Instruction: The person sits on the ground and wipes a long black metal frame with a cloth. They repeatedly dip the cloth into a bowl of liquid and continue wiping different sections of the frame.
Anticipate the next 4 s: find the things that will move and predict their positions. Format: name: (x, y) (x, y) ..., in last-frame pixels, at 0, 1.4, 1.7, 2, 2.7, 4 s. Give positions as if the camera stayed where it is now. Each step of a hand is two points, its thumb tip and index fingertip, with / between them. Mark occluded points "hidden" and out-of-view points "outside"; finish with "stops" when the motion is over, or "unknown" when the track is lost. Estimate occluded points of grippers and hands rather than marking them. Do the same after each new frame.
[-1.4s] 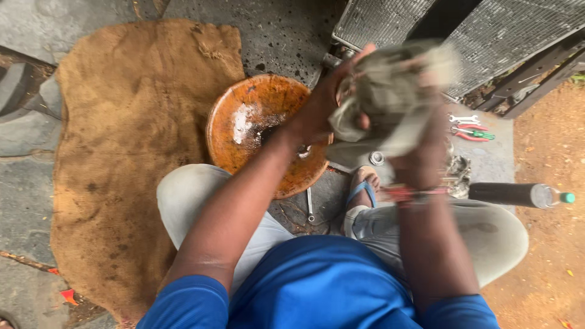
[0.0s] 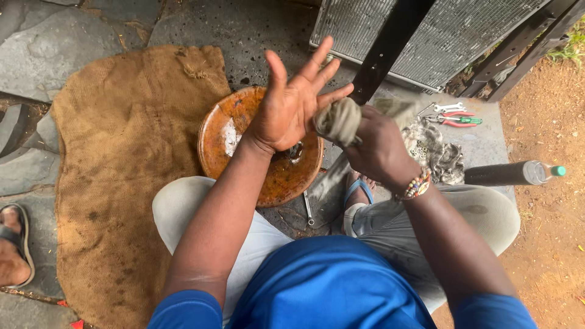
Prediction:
olive-grey cloth: (352, 121) (453, 123) (438, 126) (347, 126) (341, 128) (300, 79)
left hand: (263, 55)/(330, 35) (378, 171)/(388, 140) (366, 145)/(396, 123) (326, 123)/(353, 116) (359, 140)/(357, 131) (310, 92)/(301, 85)
right hand: (336, 138)/(333, 127) (471, 132)/(475, 111) (408, 155)/(402, 148) (421, 210)/(418, 160) (449, 82)/(357, 69) (322, 152)/(322, 126)

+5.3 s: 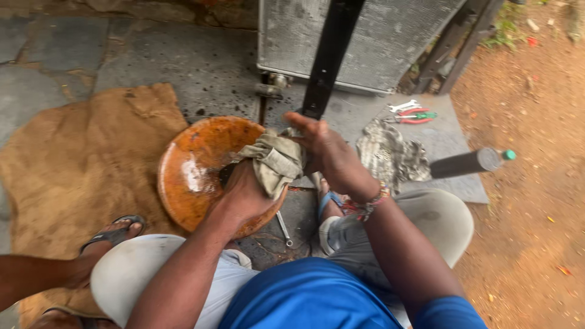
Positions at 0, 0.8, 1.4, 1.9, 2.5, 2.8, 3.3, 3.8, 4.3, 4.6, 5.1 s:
olive-grey cloth: (274, 160) (227, 119) (242, 106) (326, 180) (259, 142) (263, 149) (276, 159) (239, 114) (262, 146) (269, 135) (344, 70)
left hand: (285, 179)/(285, 163) (269, 141)/(275, 127) (249, 120)/(236, 101) (320, 186)/(317, 174) (284, 156)/(286, 145) (275, 159)/(274, 157) (285, 176)/(289, 173) (267, 144)/(268, 144) (263, 168)/(263, 161) (284, 161)/(272, 131) (249, 185)/(238, 175)
right hand: (324, 123)/(290, 117) (308, 110)/(273, 114) (257, 173)/(254, 141) (282, 169)/(261, 151) (277, 153)/(268, 111) (274, 152)/(272, 118) (283, 141)/(266, 133) (298, 133)/(262, 120) (276, 142)/(278, 120) (280, 134)/(257, 134) (380, 76)/(351, 63)

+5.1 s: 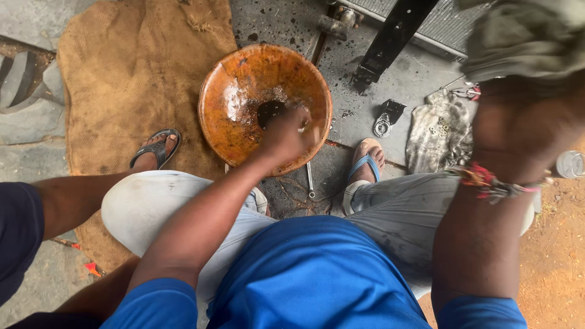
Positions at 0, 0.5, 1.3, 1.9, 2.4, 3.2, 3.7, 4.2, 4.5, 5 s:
olive-grey cloth: (526, 41) (523, 54) (488, 56) (490, 132) (510, 136) (408, 162) (456, 197) (482, 262) (469, 208) (455, 205)
orange bowl: (265, 108) (259, 108) (259, 97) (265, 97) (257, 94) (284, 176) stops
left hand: (312, 138)/(302, 123) (275, 169)/(280, 162) (282, 154)/(283, 153) (277, 153)/(275, 153) (276, 156)/(274, 142) (403, 182)/(343, 108) (463, 196)/(455, 151) (507, 262)/(460, 249) (475, 229)/(472, 193) (473, 219)/(495, 206)
right hand: outside/(541, 32) (575, 99)/(531, 50) (540, 102)/(503, 57) (537, 168)/(508, 119) (565, 185)/(537, 137) (484, 221)/(428, 133) (526, 307)/(512, 192) outside/(500, 196) (493, 281)/(488, 179) (541, 238)/(492, 168)

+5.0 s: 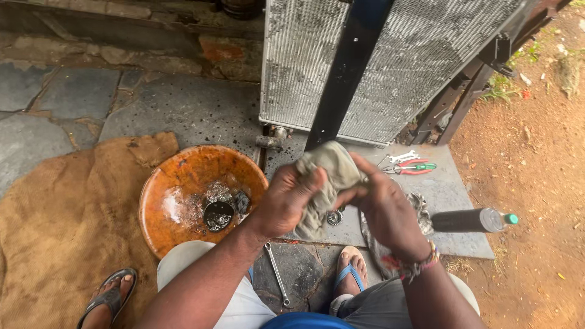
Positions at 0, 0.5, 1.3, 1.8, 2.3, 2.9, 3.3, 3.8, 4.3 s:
olive-grey cloth: (324, 181) (333, 221) (287, 163) (324, 178) (301, 171) (358, 157) (341, 189) (348, 164) (314, 199)
left hand: (323, 175)/(345, 171) (305, 189)/(336, 200) (284, 152)/(285, 139) (332, 192)/(324, 178) (288, 167)/(302, 166) (353, 231)/(348, 188) (345, 212)/(325, 168) (346, 214)/(339, 192) (309, 182)/(315, 140)
right hand: (381, 180)/(345, 156) (334, 245)/(303, 164) (313, 185)/(315, 145) (300, 190)/(300, 153) (325, 178)/(327, 157) (347, 176)/(345, 163) (369, 172)/(320, 163) (358, 165)/(339, 154) (321, 185)/(304, 189)

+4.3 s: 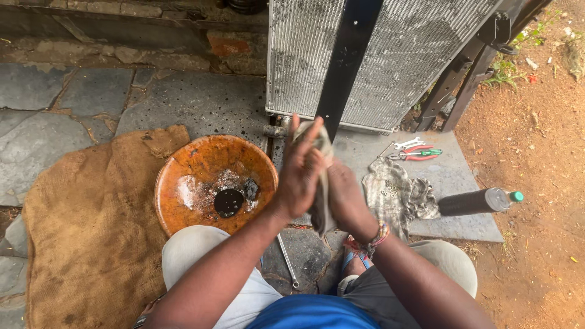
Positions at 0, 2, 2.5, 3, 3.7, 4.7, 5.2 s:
olive-grey cloth: (320, 174) (461, 116) (428, 130) (377, 129) (337, 107) (324, 137) (321, 130)
long black metal frame: (347, 64) hidden hidden (296, 118) (318, 83) (328, 76) (315, 69)
right hand: (326, 161)/(309, 168) (508, 103)/(463, 92) (475, 113)/(444, 95) (399, 120)/(376, 116) (323, 92)/(349, 84) (347, 134)/(353, 101) (339, 113)/(338, 99)

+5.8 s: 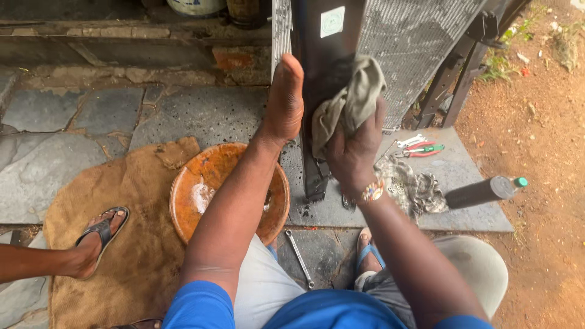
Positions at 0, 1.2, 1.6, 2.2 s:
olive-grey cloth: (349, 102) (393, 77) (371, 143) (394, 127)
long black metal frame: (324, 78) (327, 94) (370, 93) (374, 99)
left hand: (294, 64)/(311, 59) (315, 68)/(304, 86) (364, 82)/(359, 92) (364, 85)/(367, 91)
right hand: (342, 114)/(350, 89) (398, 71)/(409, 59) (380, 130)/(398, 118) (389, 132)/(393, 119)

